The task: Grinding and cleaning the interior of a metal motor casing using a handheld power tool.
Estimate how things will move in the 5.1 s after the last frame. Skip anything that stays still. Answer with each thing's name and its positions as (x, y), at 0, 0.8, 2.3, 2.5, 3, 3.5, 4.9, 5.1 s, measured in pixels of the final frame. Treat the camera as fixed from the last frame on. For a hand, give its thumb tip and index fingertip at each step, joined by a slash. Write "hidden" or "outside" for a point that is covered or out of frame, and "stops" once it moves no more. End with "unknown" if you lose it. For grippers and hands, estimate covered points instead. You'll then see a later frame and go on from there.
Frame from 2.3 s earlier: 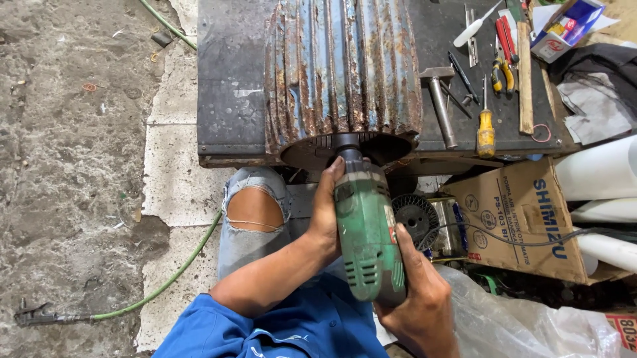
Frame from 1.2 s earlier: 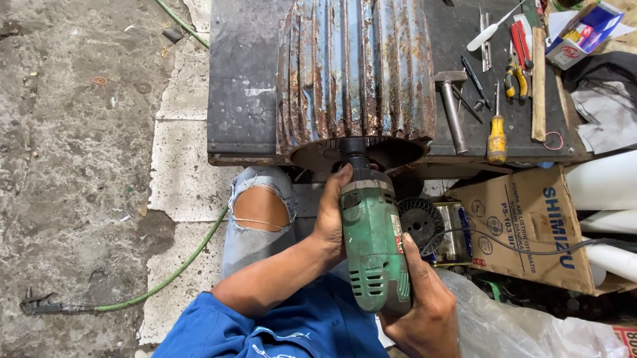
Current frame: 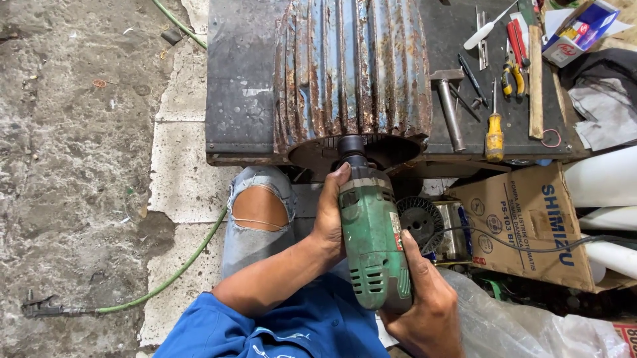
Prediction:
green electric drill: (372, 235) (372, 247) (371, 243) (371, 244) (368, 242) (371, 242) (369, 244) (369, 247)
left hand: (347, 167)/(375, 177) (350, 178)/(377, 185) (345, 175)/(374, 180) (346, 175)/(373, 181) (343, 175)/(371, 179) (348, 173)/(375, 183) (344, 175)/(373, 183) (344, 178)/(374, 191)
right hand: (375, 290)/(411, 233) (378, 305)/(412, 250) (393, 295)/(410, 244) (393, 294)/(411, 245) (386, 295)/(407, 242) (383, 293)/(410, 243) (384, 295)/(408, 244) (388, 295)/(407, 248)

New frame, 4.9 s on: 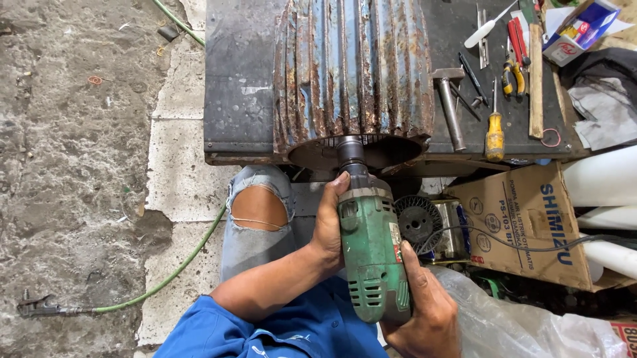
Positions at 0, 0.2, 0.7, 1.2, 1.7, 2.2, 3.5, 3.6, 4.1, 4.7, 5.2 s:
green electric drill: (370, 245) (371, 248) (371, 249) (371, 247) (368, 236) (361, 219) (362, 208) (361, 207) (356, 207) (354, 210) (355, 222)
left hand: (345, 175)/(374, 183) (345, 177)/(375, 191) (348, 180)/(378, 195) (344, 178)/(376, 197) (344, 165)/(374, 179) (338, 149)/(365, 159) (338, 135)/(370, 157) (335, 133)/(369, 154) (334, 132)/(367, 148) (333, 136)/(366, 147) (335, 149)/(365, 153)
right hand: (385, 295)/(410, 244) (389, 295)/(409, 248) (377, 302)/(412, 252) (388, 295)/(411, 249) (373, 291)/(407, 236) (372, 283)/(398, 216) (366, 265)/(402, 203) (355, 260)/(399, 201) (348, 260)/(394, 200) (339, 272)/(390, 208) (351, 278)/(391, 226)

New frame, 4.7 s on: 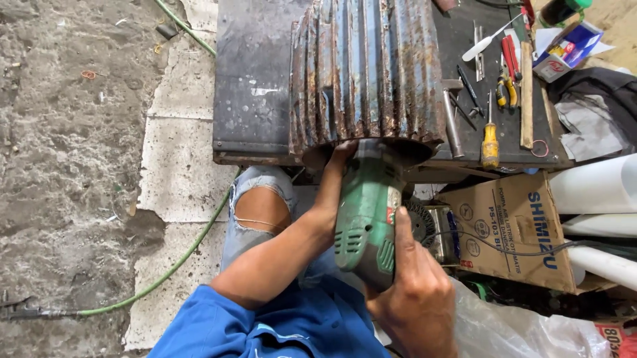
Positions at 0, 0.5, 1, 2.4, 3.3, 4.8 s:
green electric drill: (369, 211) (370, 222) (369, 238) (377, 231) (378, 222) (373, 224)
left hand: (351, 139)/(380, 151) (351, 152)/(378, 157) (353, 168)/(384, 192) (357, 162)/(391, 183) (358, 154)/(372, 160) (354, 154)/(381, 172)
right hand: (353, 271)/(406, 209) (365, 277)/(407, 226) (377, 285)/(407, 243) (383, 287)/(416, 234) (382, 280)/(415, 224) (376, 283)/(412, 227)

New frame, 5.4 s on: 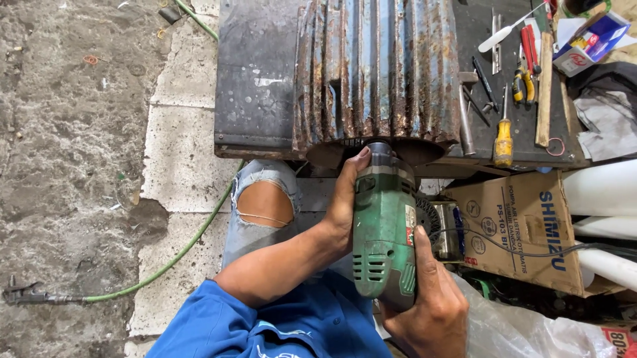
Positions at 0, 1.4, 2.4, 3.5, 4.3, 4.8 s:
green electric drill: (384, 225) (385, 225) (382, 225) (386, 227) (379, 239) (385, 252)
left hand: (360, 153)/(386, 155) (366, 152)/(395, 165) (364, 155)/(383, 163) (366, 161)/(389, 164) (363, 170)/(398, 197) (366, 181)/(398, 207)
right hand: (377, 288)/(425, 230) (389, 276)/(426, 230) (386, 287)/(423, 231) (377, 292)/(428, 238) (389, 300)/(420, 251) (391, 308)/(426, 264)

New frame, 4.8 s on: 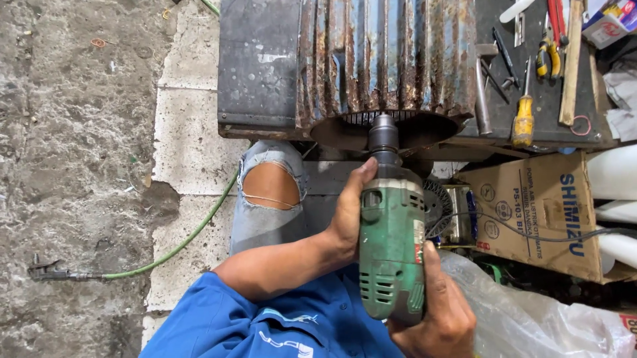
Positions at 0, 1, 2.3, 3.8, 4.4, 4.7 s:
green electric drill: (391, 235) (388, 244) (384, 244) (383, 228) (384, 222) (384, 218)
left hand: (372, 161)/(406, 188) (374, 167)/(397, 190) (377, 173)/(381, 187) (368, 157)/(389, 168) (368, 150)/(400, 169) (365, 145)/(391, 164)
right hand: (397, 291)/(434, 247) (403, 300)/(430, 260) (362, 314)/(425, 262) (383, 290)/(424, 240) (389, 284)/(425, 230) (390, 276)/(424, 227)

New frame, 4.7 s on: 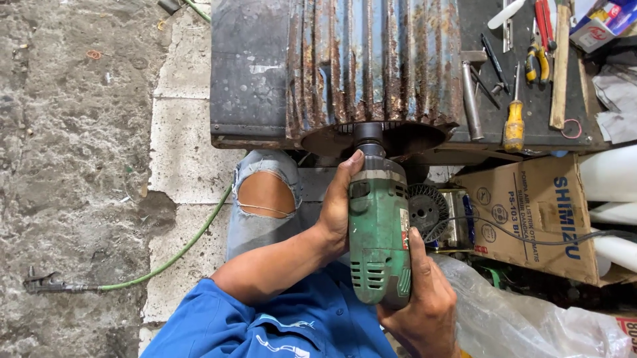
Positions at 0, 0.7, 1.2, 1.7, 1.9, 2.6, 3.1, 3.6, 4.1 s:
green electric drill: (378, 225) (381, 217) (386, 217) (387, 214) (383, 208) (379, 207) (372, 217) (381, 210) (383, 238)
left hand: (357, 153)/(384, 172) (360, 152)/(380, 162) (365, 146)/(400, 167) (364, 145)/(395, 163) (365, 138)/(388, 155) (362, 133)/(381, 148) (359, 144)/(381, 158) (365, 139)/(397, 157) (368, 166)/(396, 191)
right hand: (386, 283)/(418, 234) (376, 276)/(421, 227) (367, 282)/(426, 222) (380, 275)/(427, 218) (366, 276)/(425, 213) (366, 275)/(419, 211) (364, 277)/(412, 223) (371, 273)/(423, 218) (387, 297)/(424, 251)

